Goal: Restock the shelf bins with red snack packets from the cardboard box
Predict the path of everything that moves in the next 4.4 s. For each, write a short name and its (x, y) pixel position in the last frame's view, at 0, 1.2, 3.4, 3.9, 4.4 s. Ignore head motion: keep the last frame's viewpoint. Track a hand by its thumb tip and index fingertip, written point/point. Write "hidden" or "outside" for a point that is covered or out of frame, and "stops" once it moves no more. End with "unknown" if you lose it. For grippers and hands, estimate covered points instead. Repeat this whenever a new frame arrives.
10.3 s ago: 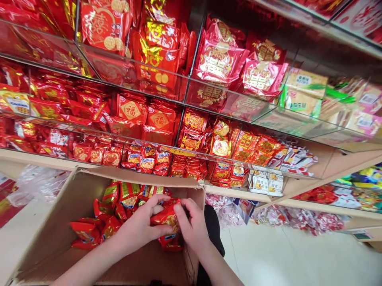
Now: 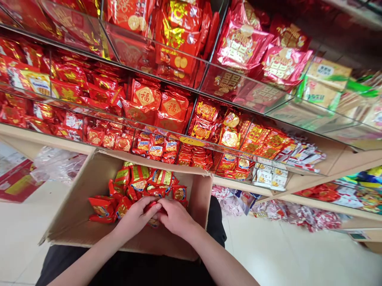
red snack packet: (153, 210) (172, 206) hidden (158, 168) (162, 172)
left hand: (159, 204)/(160, 199) (161, 193)/(161, 206) unknown
right hand: (156, 213)/(155, 207) (191, 191)/(185, 198) unknown

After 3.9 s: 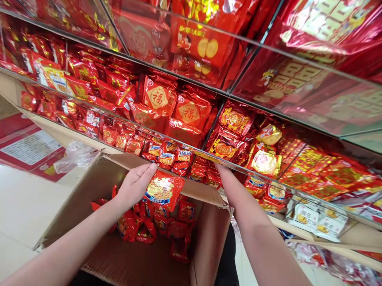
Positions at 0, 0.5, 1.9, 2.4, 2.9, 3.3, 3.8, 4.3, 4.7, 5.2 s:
red snack packet: (162, 190) (166, 198) hidden hidden hidden hidden hidden hidden hidden hidden
red snack packet: hidden hidden hidden hidden hidden hidden hidden (142, 237) (153, 243) (155, 240)
left hand: (159, 169)/(151, 182) (165, 181)/(157, 198) (154, 174)/(150, 177) (155, 172)/(151, 175) (156, 174)/(151, 175) (156, 175)/(151, 178) (145, 228)/(151, 220) (144, 214)/(145, 202) (149, 225)/(149, 218) (143, 219)/(144, 225)

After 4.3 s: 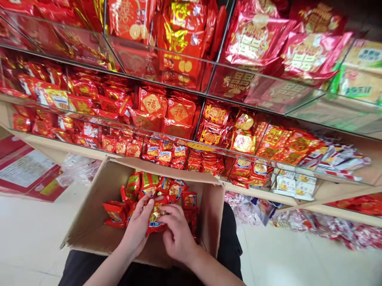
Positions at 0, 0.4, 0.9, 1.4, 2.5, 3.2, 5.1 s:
red snack packet: (156, 216) (166, 221) (167, 218) (167, 222) (168, 224) (247, 181) hidden
left hand: (155, 199)/(154, 192) (161, 205)/(159, 204) (155, 203)/(156, 210) (156, 201)/(159, 203) (156, 201)/(160, 200) (154, 179)/(155, 172) (151, 174)/(150, 167)
right hand: (168, 227)/(159, 218) (176, 204)/(173, 212) (181, 204)/(177, 209) (185, 202)/(179, 209) (181, 210)/(178, 213) (245, 191)/(250, 183) (212, 147)/(214, 145)

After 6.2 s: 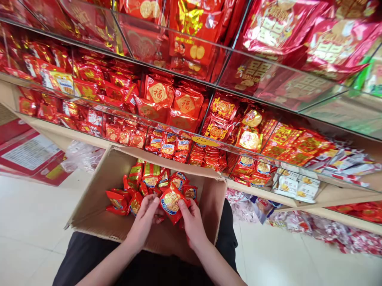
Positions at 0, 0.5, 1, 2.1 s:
red snack packet: (172, 203) (170, 212) (174, 212) (174, 215)
right hand: (181, 199)/(178, 200) (186, 198)/(178, 205) (194, 197)/(183, 202) (192, 197)/(183, 202)

